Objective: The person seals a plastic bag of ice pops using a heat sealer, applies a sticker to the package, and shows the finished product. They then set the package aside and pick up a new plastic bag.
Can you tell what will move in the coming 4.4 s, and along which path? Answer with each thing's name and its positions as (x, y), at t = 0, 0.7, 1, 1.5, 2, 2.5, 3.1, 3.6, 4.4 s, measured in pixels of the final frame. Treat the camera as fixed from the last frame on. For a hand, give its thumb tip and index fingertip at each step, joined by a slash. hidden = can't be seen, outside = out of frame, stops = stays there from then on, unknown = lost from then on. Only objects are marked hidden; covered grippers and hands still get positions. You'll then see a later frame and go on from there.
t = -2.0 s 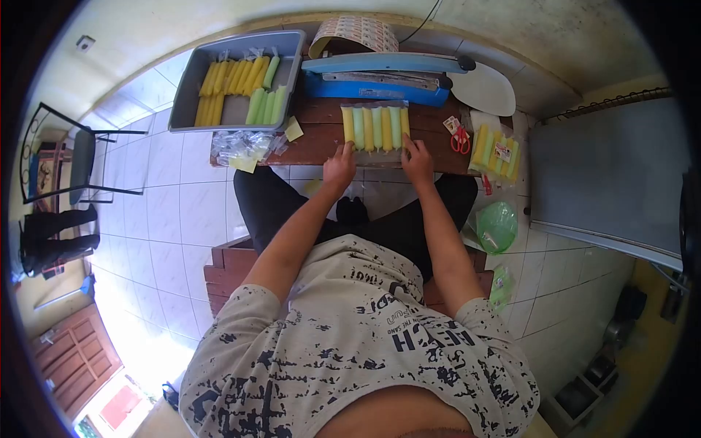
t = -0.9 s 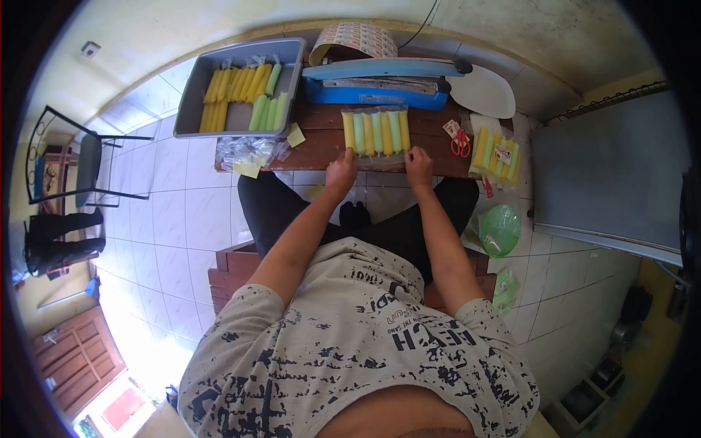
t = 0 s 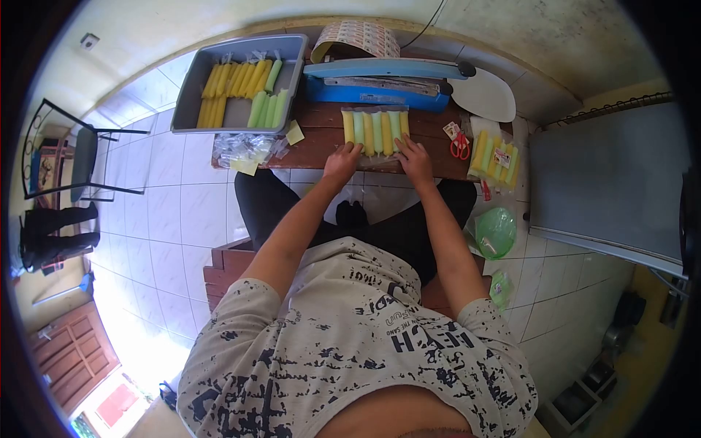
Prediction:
left hand: (354, 158)/(359, 149) (368, 158)/(368, 145) (369, 159)/(368, 151) (365, 156)/(372, 143) (364, 154)/(370, 141) (366, 159)/(374, 142) (341, 181)/(350, 175) (350, 167)/(347, 171) (351, 165)/(350, 172)
right hand: (397, 155)/(396, 139) (388, 157)/(391, 139) (388, 155)/(392, 141) (386, 157)/(386, 140) (385, 155)/(386, 140) (388, 157)/(386, 141) (409, 177)/(408, 172) (410, 162)/(410, 170) (411, 166)/(409, 172)

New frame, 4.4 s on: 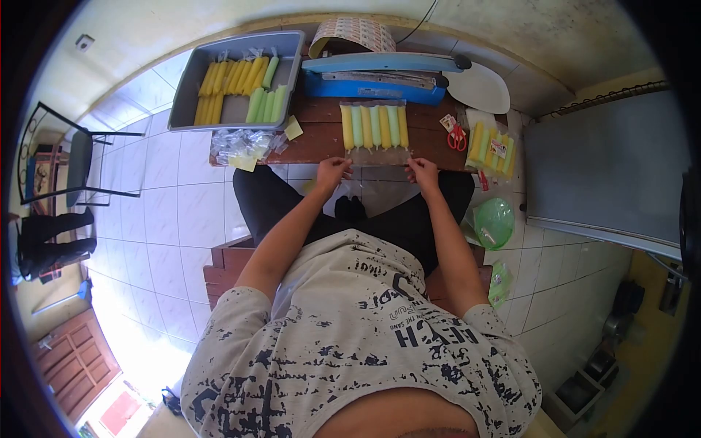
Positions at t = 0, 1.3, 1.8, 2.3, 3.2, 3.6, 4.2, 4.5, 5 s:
left hand: (351, 158)/(350, 166) (341, 162)/(354, 154) (344, 164)/(349, 160) (343, 164)/(350, 160) (346, 163)/(360, 155) (343, 163)/(356, 158) (350, 157)/(355, 152) (352, 144)/(359, 139) (354, 113)/(361, 115)
right hand: (410, 158)/(408, 164) (415, 159)/(403, 146) (411, 164)/(401, 154) (414, 162)/(407, 156) (411, 161)/(401, 147) (413, 163)/(402, 153) (408, 160)/(407, 157) (415, 148)/(411, 149) (427, 125)/(419, 126)

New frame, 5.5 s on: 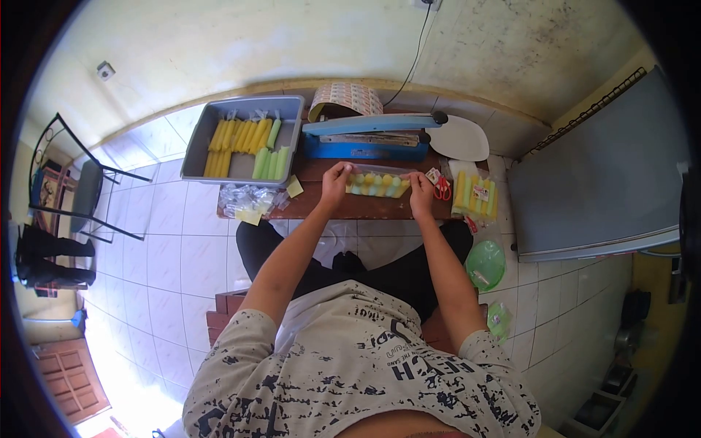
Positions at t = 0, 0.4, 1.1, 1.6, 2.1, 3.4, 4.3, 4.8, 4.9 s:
clear bag of yellow and green ice pops: (378, 183) (377, 181) (379, 172) (381, 164) stops
left hand: (350, 167)/(356, 169) (350, 160)/(356, 161) (354, 144)/(358, 148) (353, 139)/(354, 140) (353, 137)/(346, 139) stops
right hand: (413, 174)/(406, 178) (414, 168)/(407, 172) (411, 149)/(406, 153) (408, 140)/(405, 144) (409, 136)/(408, 141) (409, 135)/(413, 137) (408, 144)/(405, 136) stops

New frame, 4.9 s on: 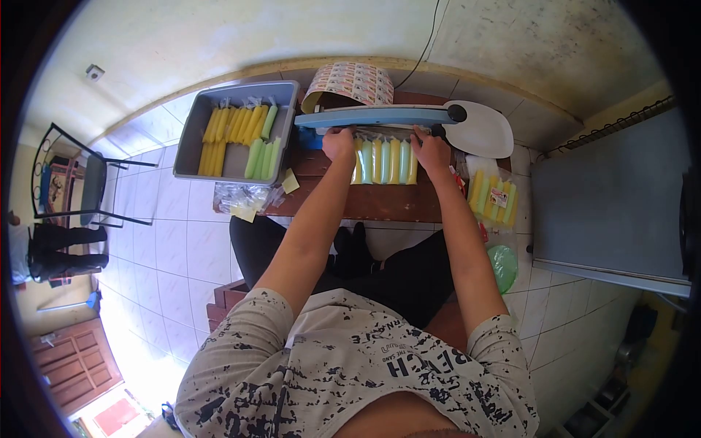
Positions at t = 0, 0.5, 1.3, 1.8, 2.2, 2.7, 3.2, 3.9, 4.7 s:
left hand: (353, 129)/(344, 133) (348, 130)/(342, 135) (366, 162)/(365, 154) stops
right hand: (413, 137)/(415, 129) (413, 139)/(415, 129) (412, 137)/(415, 129) (413, 137)/(414, 126) (432, 144)/(434, 132) (438, 125)/(446, 108) (441, 130)/(444, 114) (443, 122)/(445, 116) (447, 128)/(445, 117)

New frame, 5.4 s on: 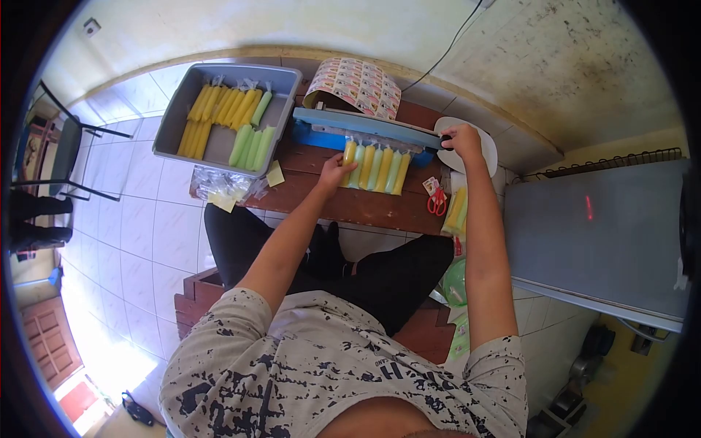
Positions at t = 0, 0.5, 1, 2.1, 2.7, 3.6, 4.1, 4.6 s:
right hand: (445, 147)/(443, 132) (444, 147)/(447, 132) (444, 147)/(447, 132) (444, 147)/(447, 133) (442, 143)/(446, 128) (414, 165)/(413, 167) (409, 155)/(404, 159) (410, 152)/(404, 156)

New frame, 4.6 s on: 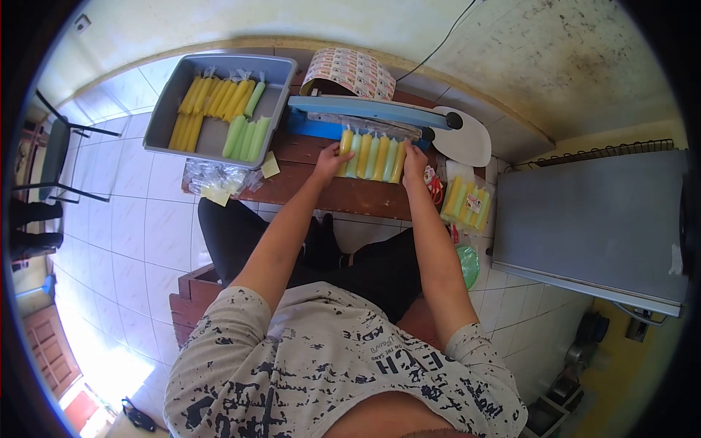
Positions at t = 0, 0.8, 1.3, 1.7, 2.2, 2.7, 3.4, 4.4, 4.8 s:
clear bag of yellow and green ice pops: (371, 155) (373, 154) (376, 152) (377, 152) (375, 152) (372, 154) (367, 162) (340, 176) (341, 175)
left hand: (353, 153)/(352, 147) (354, 152)/(353, 147) (357, 149)/(356, 144) (357, 147)/(357, 141) (355, 149)/(356, 143) (353, 150)/(353, 146) (344, 161)/(346, 152) (342, 191)/(342, 168) (337, 192)/(338, 170)
right hand: (407, 140)/(400, 145) (409, 137)/(406, 140) (412, 133)/(409, 137) (413, 132)/(409, 136) (412, 132)/(409, 135) (411, 136)/(407, 140) (407, 152)/(401, 155) (344, 187)/(351, 165) (343, 196)/(352, 175)

